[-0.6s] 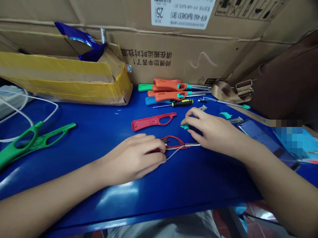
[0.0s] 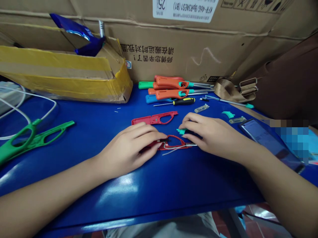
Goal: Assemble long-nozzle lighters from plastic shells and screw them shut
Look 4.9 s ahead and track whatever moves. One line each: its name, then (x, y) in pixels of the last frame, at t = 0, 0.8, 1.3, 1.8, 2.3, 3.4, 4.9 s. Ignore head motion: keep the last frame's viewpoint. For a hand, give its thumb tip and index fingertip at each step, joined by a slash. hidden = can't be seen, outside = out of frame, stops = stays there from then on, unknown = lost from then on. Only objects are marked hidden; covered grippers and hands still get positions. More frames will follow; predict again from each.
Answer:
teal plastic trigger: (181, 132) (169, 140) (166, 140) (172, 139) (174, 141) (168, 141) (168, 143)
red lighter shell with metal nozzle: (170, 143) (167, 145) (164, 145) (166, 144) (165, 144) (162, 145) (163, 146)
left hand: (159, 146)/(167, 140) (163, 146)/(167, 136) (165, 142)/(161, 142) (161, 145)/(164, 142) (160, 150)/(164, 143) (159, 150)/(162, 142) (160, 150)/(170, 136)
right hand: (186, 134)/(180, 131) (176, 138)/(178, 143) (174, 143)/(174, 143) (182, 142)/(183, 146) (183, 143)/(185, 148) (177, 144)/(179, 147) (179, 144)/(182, 151)

